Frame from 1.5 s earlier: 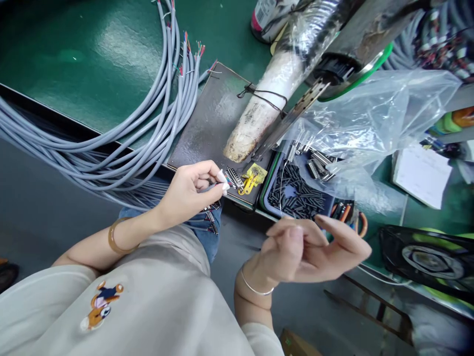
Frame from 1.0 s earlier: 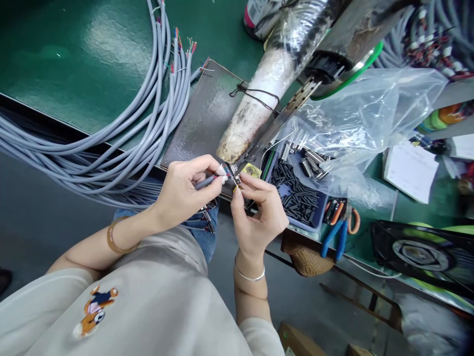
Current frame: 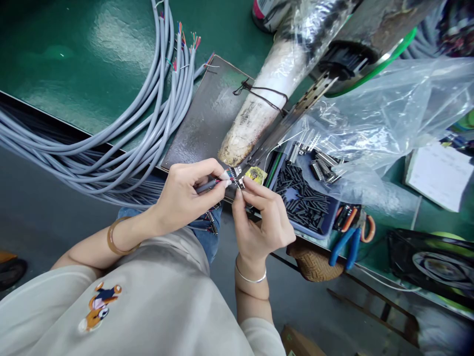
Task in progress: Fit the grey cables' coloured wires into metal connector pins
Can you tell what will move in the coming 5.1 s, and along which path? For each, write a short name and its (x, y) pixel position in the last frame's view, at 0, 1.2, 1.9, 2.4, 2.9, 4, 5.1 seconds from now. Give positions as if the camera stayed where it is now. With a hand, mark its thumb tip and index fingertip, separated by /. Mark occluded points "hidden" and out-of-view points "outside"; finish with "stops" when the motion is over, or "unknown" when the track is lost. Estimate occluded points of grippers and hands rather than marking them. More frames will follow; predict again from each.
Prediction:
grey cable with coloured wires: (209, 185) (209, 194) (199, 208) (177, 219) hidden hidden hidden
metal multi-pin connector: (237, 177) (236, 182) (220, 214) hidden hidden hidden hidden
grey cable with coloured wires: hidden hidden hidden hidden (178, 137) (212, 204) (215, 201)
thin silver solder wire: (268, 156) (271, 162) (268, 182) (279, 213) (313, 246) (272, 178) (271, 178)
left hand: (226, 183)/(225, 188) (223, 191)/(225, 195) (215, 207)/(210, 213) (199, 202)/(197, 195) (174, 185)/(168, 163) (217, 211)/(221, 196) (224, 210)/(221, 202)
right hand: (236, 192)/(238, 196) (236, 197)/(238, 202) (247, 218)/(253, 225) (283, 248)/(287, 253) (309, 333)/(285, 281) (234, 209)/(228, 215) (238, 206)/(238, 191)

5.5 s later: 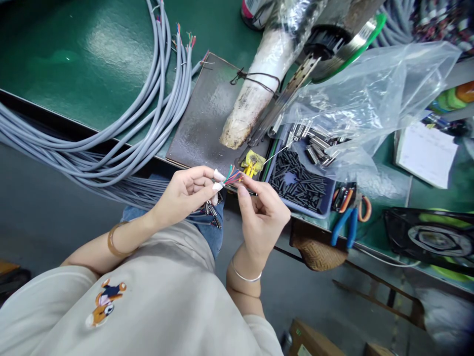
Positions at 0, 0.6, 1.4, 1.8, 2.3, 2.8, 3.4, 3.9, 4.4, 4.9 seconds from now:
grey cable with coloured wires: (219, 185) (212, 186) (219, 190) (219, 191) (219, 191) (218, 189) (218, 193) (212, 196) (212, 192) (209, 188)
thin silver solder wire: (270, 158) (270, 158) (271, 159) (270, 158) (270, 158) (268, 157) (268, 157) (269, 158) (268, 163) (288, 186)
left hand: (228, 188)/(223, 183) (225, 190)/(223, 183) (231, 190)/(224, 200) (232, 190)/(222, 201) (230, 191)/(223, 202) (235, 194)/(221, 191) (233, 198)/(224, 197) (227, 195)/(224, 195) (229, 199)/(216, 197) (223, 191)/(212, 193)
right hand: (240, 187)/(239, 175) (245, 187)/(241, 185) (235, 188)/(233, 192) (230, 190)/(231, 192) (227, 189)/(231, 192) (233, 189)/(230, 190) (234, 189)/(232, 192) (230, 192)/(229, 194) (228, 198)/(225, 196) (340, 236)/(315, 217)

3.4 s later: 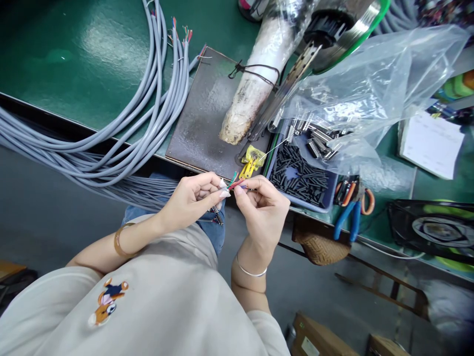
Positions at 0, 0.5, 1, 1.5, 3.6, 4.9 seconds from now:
grey cable with coloured wires: (218, 190) (212, 193) (213, 189) (210, 185) (175, 175) (214, 171)
thin silver solder wire: (269, 151) (269, 153) (269, 158) (290, 180) hidden hidden
left hand: (234, 194)/(225, 194) (228, 191)/(225, 192) (230, 196)/(217, 193) (224, 188)/(213, 190) (186, 177)/(178, 177) (234, 172)/(225, 174)
right hand: (235, 185)/(233, 189) (231, 188)/(230, 191) (229, 195)/(226, 193) (344, 229)/(318, 211) unknown

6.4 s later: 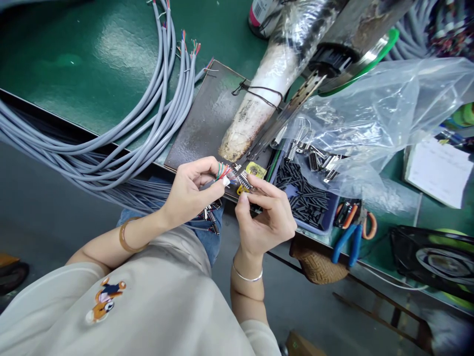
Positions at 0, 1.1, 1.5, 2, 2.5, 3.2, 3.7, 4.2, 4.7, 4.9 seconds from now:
grey cable with coloured wires: (210, 182) (209, 183) (208, 185) (209, 183) (209, 187) (209, 183) (208, 184) (209, 191) (210, 203) (212, 206)
metal multi-pin connector: (241, 179) (238, 177) (239, 180) (239, 177) (238, 181) (239, 176) (235, 176) (239, 182) (241, 202) (240, 199)
left hand: (230, 181)/(226, 184) (227, 183)/(223, 186) (227, 184)/(222, 188) (229, 181)/(227, 185) (229, 184)/(221, 188) (230, 178)/(227, 183) (228, 179)/(223, 186) (228, 190)/(226, 186) (230, 213)/(227, 199) (230, 217)/(229, 203)
right hand: (240, 192)/(242, 197) (236, 193)/(237, 197) (237, 194)/(239, 197) (235, 189)/(237, 192) (237, 192)/(240, 199) (233, 186)/(236, 192) (230, 189)/(232, 196) (238, 192)/(242, 201) (267, 211)/(264, 201) (243, 205)/(244, 189)

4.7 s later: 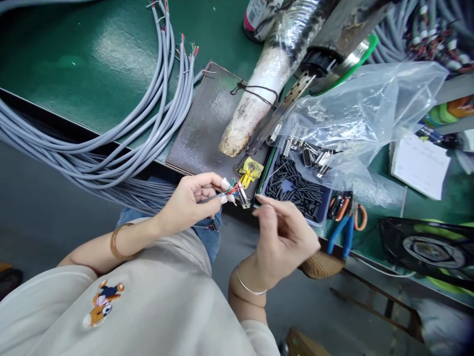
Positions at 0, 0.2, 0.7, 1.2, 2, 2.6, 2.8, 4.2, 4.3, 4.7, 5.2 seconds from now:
grey cable with coloured wires: (213, 197) (214, 200) (214, 197) (210, 206) (215, 199) (191, 196) (207, 184) (218, 176) (218, 175) (218, 172) (217, 171)
metal multi-pin connector: (242, 195) (241, 193) (235, 190) (238, 204) (240, 209) (210, 204) (231, 189) (238, 172) stops
thin silver solder wire: (270, 163) hidden hidden hidden (281, 192) (271, 193) hidden hidden hidden hidden hidden
left hand: (232, 205)/(229, 193) (232, 210)/(230, 197) (231, 203)/(227, 194) (226, 215)/(230, 207) (233, 204)/(222, 201) (195, 202)/(183, 200) (216, 192)/(206, 189) (232, 181)/(225, 181) stops
right hand: (267, 202)/(263, 193) (244, 198)/(245, 183) (236, 203)/(234, 202) (239, 206)/(239, 195) (314, 220)/(289, 219) (234, 240)/(237, 244) unknown

